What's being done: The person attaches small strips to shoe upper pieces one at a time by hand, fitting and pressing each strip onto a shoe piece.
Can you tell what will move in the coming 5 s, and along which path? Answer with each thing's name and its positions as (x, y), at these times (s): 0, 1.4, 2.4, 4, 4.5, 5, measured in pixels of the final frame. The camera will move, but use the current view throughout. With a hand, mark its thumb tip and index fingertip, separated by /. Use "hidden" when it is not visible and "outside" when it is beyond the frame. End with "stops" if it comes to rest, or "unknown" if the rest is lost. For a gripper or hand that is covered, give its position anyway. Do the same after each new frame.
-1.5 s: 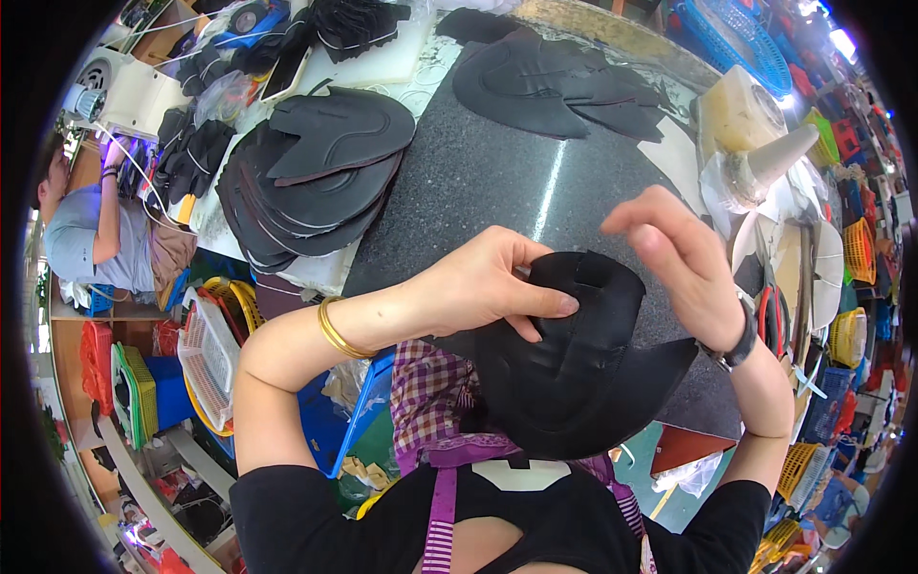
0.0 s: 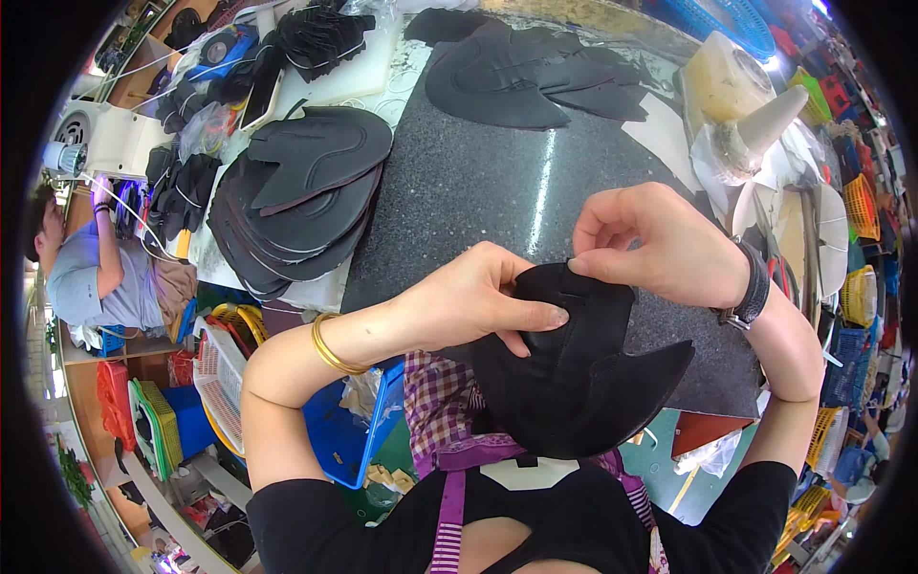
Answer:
black shoe upper: (571, 370) (526, 64) stops
black shoe upper: (321, 155) (505, 256) (544, 309) (552, 339) (552, 362) (555, 349)
small black strip: hidden hidden (710, 285) (571, 266) stops
left hand: (566, 317)/(563, 321) (494, 179)/(498, 150) (522, 268)/(527, 234) (550, 271)/(539, 259) (542, 271)/(559, 301) (555, 263)/(559, 295)
right hand: (585, 263)/(592, 257) (606, 298)/(589, 282) (713, 296)/(723, 284) (582, 278)/(584, 255) (574, 319)/(557, 295) (568, 313)/(567, 284)

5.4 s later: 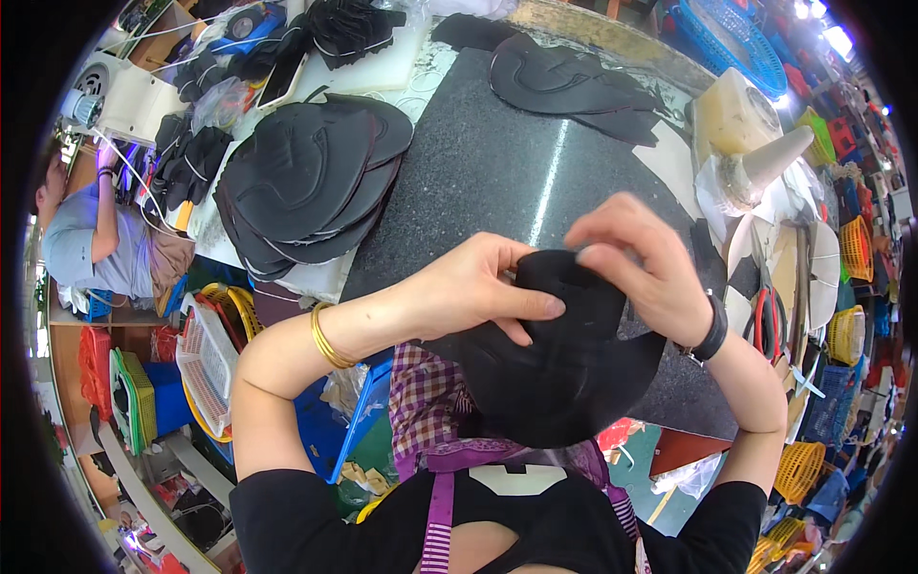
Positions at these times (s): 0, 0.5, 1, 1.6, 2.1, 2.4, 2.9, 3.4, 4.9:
black shoe upper: (562, 356) (554, 347) (547, 351) (549, 360) (554, 354) (542, 291) (514, 255) (529, 177) (593, 93)
small black strip: (574, 268) (573, 271) (568, 278) (569, 284) (566, 275) (551, 211) (517, 170) hidden hidden
left hand: (562, 310)/(572, 294) (561, 312)/(557, 296) (555, 310)/(549, 310) (555, 318)/(553, 313) (552, 316)/(554, 310) (542, 244)/(551, 230) (504, 207)/(508, 183) (307, 113)/(300, 82) (666, 289)/(656, 284)
right hand: (580, 260)/(585, 241) (588, 271)/(593, 259) (582, 267)/(592, 257) (582, 270)/(592, 270) (575, 268)/(575, 246) (587, 140)/(578, 139) (542, 154)/(540, 148) (568, 226)/(557, 203) (681, 294)/(685, 291)

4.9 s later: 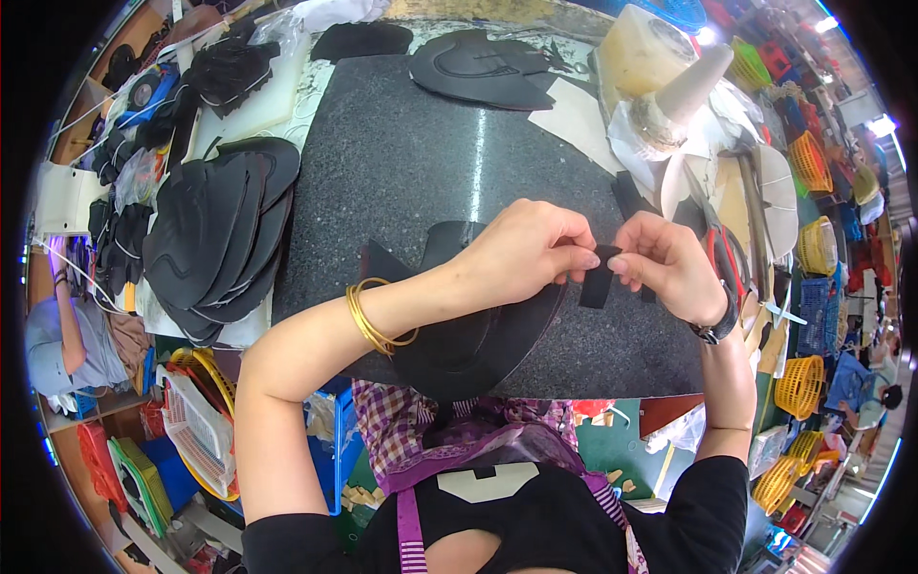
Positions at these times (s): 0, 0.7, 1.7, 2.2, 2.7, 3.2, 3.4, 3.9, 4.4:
black shoe upper: (462, 324) (462, 324) (468, 318) (466, 323) (470, 349) (464, 339) (492, 354) (504, 352) (483, 340)
small black strip: (598, 277) (567, 267) (522, 233) (499, 232) hidden hidden hidden (495, 252) (482, 253)
left hand: (593, 260)/(582, 257) (545, 251)/(540, 264) (464, 255)/(457, 233) (463, 240)/(473, 242) (448, 274)/(453, 273) (449, 253)/(474, 268) (464, 282)/(490, 283) (465, 260)/(486, 264) (471, 299)/(471, 294)
right hand: (613, 261)/(618, 256) (586, 258)/(597, 264) (521, 236)/(506, 229) (504, 253)/(495, 238) (467, 278)/(466, 261) (479, 326)/(482, 305) (462, 307)/(455, 261) (495, 229)/(489, 235) (486, 251)/(484, 230)

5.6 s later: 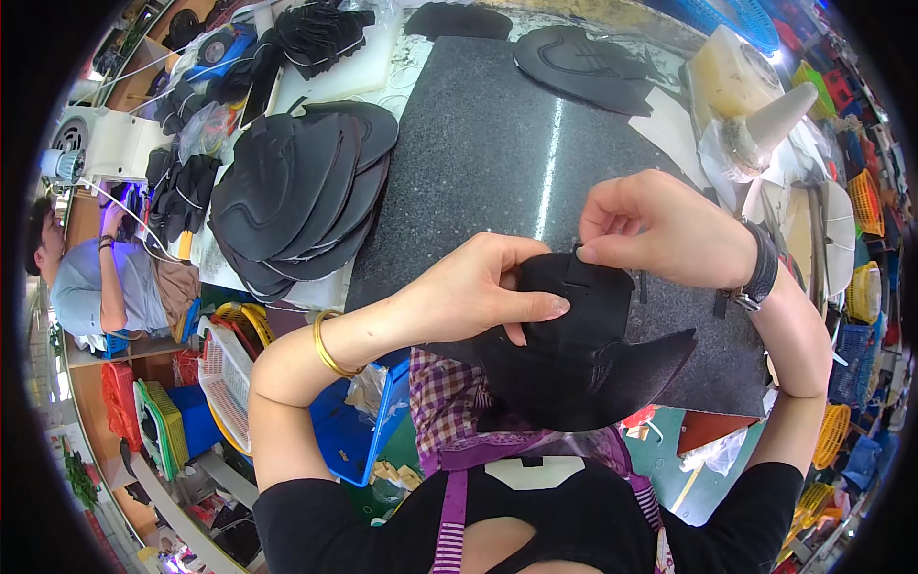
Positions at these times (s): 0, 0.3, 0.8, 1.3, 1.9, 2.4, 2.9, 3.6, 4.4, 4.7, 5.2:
black shoe upper: (571, 350) (577, 354) (546, 324) hidden hidden hidden hidden hidden hidden hidden hidden
black shoe upper: (274, 185) (274, 185) (274, 185) (274, 185) (541, 271) (556, 298) (559, 309) (559, 332) (545, 366) (564, 367) (568, 386)
stack of black shoe uppers: (584, 73) (584, 73) (584, 73) (591, 44) hidden hidden hidden hidden hidden hidden hidden
small black strip: hidden hidden hidden hidden hidden hidden (666, 270) (607, 256) hidden hidden hidden
left hand: (561, 313)/(557, 303) (568, 315)/(564, 305) (538, 309)/(545, 277) (264, 133)/(244, 109) (527, 211)/(536, 164) (531, 242)/(542, 217) (554, 243)/(556, 243) (570, 258)/(575, 262) (560, 286)/(567, 308) (574, 289)/(574, 313) (568, 295)/(569, 319)
right hand: (592, 249)/(601, 247) (593, 254)/(606, 252) (562, 242)/(543, 195) (628, 81)/(615, 68) (690, 239)/(696, 217) (731, 276)/(738, 259) (685, 259)/(676, 259) (606, 271)/(607, 254) (586, 332)/(566, 313) (585, 339)/(572, 283) (580, 338)/(583, 294)

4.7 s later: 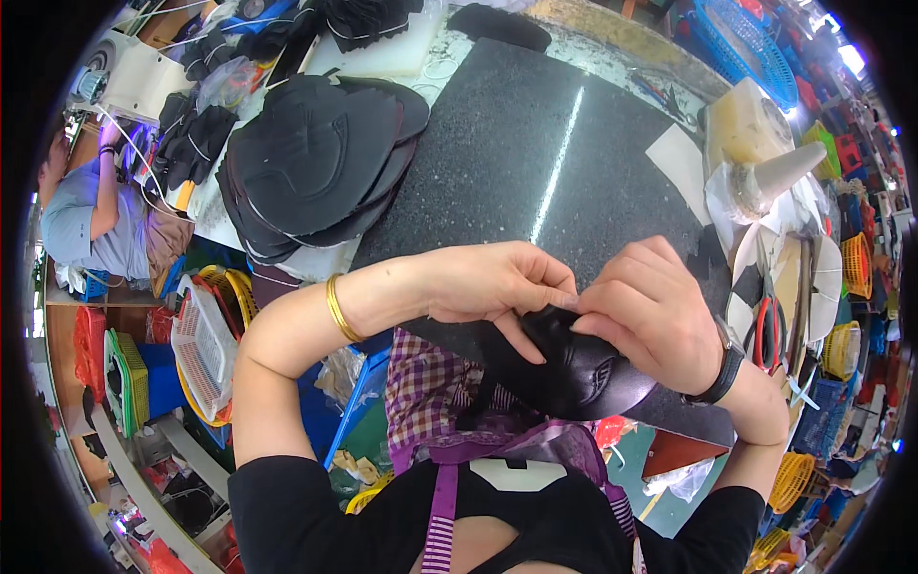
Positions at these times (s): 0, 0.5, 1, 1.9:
small black strip: hidden hidden (584, 296) (600, 284)
left hand: (579, 299)/(574, 322) (572, 304)/(569, 327) (565, 288)/(571, 310) (574, 325)/(577, 310)
right hand: (584, 347)/(581, 292) (583, 344)/(593, 302) (572, 378)/(587, 348) (604, 308)/(614, 262)

